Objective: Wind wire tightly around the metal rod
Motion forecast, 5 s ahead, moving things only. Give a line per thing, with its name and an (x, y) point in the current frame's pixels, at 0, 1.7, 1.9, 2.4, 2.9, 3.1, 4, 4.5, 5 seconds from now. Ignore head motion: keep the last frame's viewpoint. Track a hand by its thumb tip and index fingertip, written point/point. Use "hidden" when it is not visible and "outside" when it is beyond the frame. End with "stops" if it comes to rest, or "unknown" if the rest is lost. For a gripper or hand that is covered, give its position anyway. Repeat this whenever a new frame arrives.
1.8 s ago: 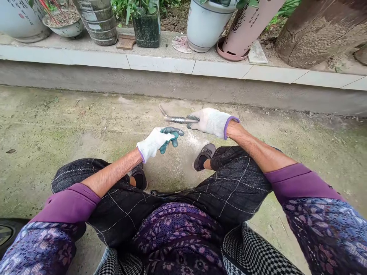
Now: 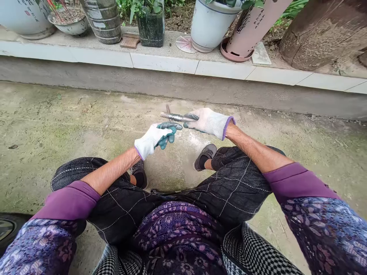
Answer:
metal rod with wire coil: (189, 119) (199, 123) (196, 118) (193, 112) (183, 110) (183, 107) (181, 123) (164, 115) (159, 110)
left hand: (176, 131)/(181, 130) (178, 136)/(181, 137) (181, 132)/(187, 131) (181, 122)/(185, 125) (177, 119)/(182, 112) (183, 118)/(187, 106) (188, 131)/(185, 125) (176, 124)/(176, 115) (172, 122)/(172, 116)
right hand: (187, 125)/(188, 126) (197, 129)/(199, 128) (195, 126)/(195, 125) (186, 116)/(185, 117) (171, 117)/(178, 117) (179, 118)/(178, 112) (181, 129)/(184, 128) (174, 113)/(176, 117) (177, 120)/(177, 124)

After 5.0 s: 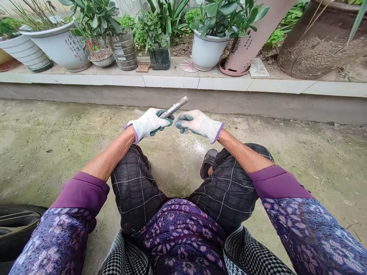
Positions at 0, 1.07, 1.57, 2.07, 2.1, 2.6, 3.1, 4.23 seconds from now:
metal rod with wire coil: (162, 117) (159, 122) (163, 136) (156, 122) (156, 121) (165, 134) (157, 119) (159, 124)
thin metal rod with wire-wrapped end: hidden (177, 120) (182, 127) (177, 121) (178, 121) (179, 124) (177, 120) hidden
left hand: (172, 126)/(173, 122) (165, 129)/(165, 128) (165, 138)/(166, 139) unknown
right hand: (177, 125)/(177, 129) (175, 130)/(174, 132) (180, 122)/(178, 124) (174, 132)/(173, 135) (174, 132)/(174, 135) (181, 120)/(180, 122) (174, 131)/(174, 133) (176, 133)/(176, 136)

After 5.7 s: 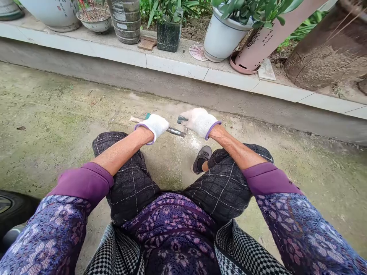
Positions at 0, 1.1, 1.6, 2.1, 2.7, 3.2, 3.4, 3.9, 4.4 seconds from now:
metal rod with wire coil: (158, 126) (160, 129) (167, 112) (163, 130) (164, 106) (162, 124) (165, 127) (165, 109) (162, 124)
thin metal rod with wire-wrapped end: (186, 128) (190, 131) (194, 133) (197, 134) (194, 133) (196, 132) (196, 131) (195, 131) hidden
left hand: (159, 127)/(161, 129) (161, 130)/(163, 132) (171, 119)/(174, 117) (164, 132)/(165, 135) (170, 114)/(174, 111) (163, 123)/(165, 125) (164, 128)/(168, 129) (170, 113)/(173, 111) (163, 124)/(165, 125)
right hand: (183, 122)/(182, 124) (186, 122)/(184, 125) (183, 117)/(180, 120) (188, 119)/(189, 121) (184, 117)/(181, 120) unknown

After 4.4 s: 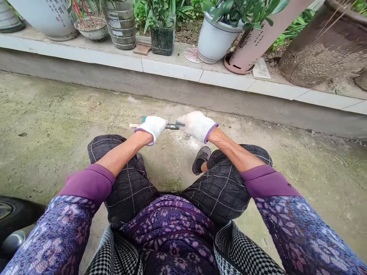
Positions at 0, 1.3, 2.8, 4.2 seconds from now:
metal rod with wire coil: (158, 126) (161, 128) (162, 114) (162, 119)
thin metal rod with wire-wrapped end: hidden (193, 135) (196, 138) (198, 144)
left hand: (160, 126)/(162, 127) (161, 129)/(164, 131) (166, 118)/(169, 116) unknown
right hand: (179, 127)/(181, 128) (183, 120)/(182, 121) (181, 113)/(178, 115) (177, 109)/(187, 113)

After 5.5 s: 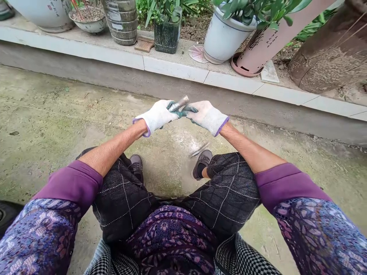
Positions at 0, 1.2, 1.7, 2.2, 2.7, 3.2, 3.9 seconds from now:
metal rod with wire coil: (167, 112) (155, 119) (162, 119) (157, 123) (161, 121) (159, 116) (165, 114)
thin metal rod with wire-wrapped end: (199, 150) (195, 151) (190, 152) (191, 153) (192, 154) (193, 156) (190, 157)
left hand: (179, 116)/(177, 115) (165, 119)/(164, 119) (175, 123)/(174, 123) (169, 125)/(168, 125) (174, 126)/(174, 126) (171, 119)/(171, 119) (178, 122)/(178, 120)

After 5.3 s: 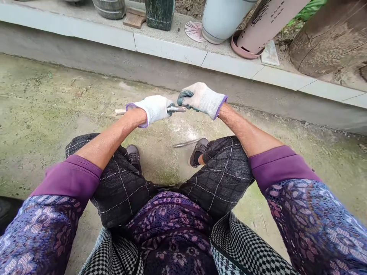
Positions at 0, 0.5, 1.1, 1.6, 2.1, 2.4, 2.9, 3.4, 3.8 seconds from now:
metal rod with wire coil: (151, 111) (155, 100) (149, 108) (154, 96) (151, 107) (153, 95) (149, 110) (153, 95) (149, 108)
thin metal rod with wire-wrapped end: (186, 143) (185, 145) (183, 146) (184, 142) (181, 143) (180, 143) (181, 147) stops
left hand: (168, 115)/(168, 113) (173, 100)/(173, 98) (166, 112)/(167, 112) (166, 99)/(166, 99) (169, 110)/(169, 110) (166, 96)/(166, 96) (166, 112)/(167, 112) (166, 96)/(167, 95) (163, 106)/(163, 107)
right hand: (181, 103)/(180, 106) (178, 95)/(176, 97) (178, 99)/(177, 102) (178, 104)/(175, 106) (177, 99)/(176, 101) (177, 101)/(174, 104) (181, 101)/(179, 105) (174, 97)/(171, 99) (180, 103)/(175, 106)

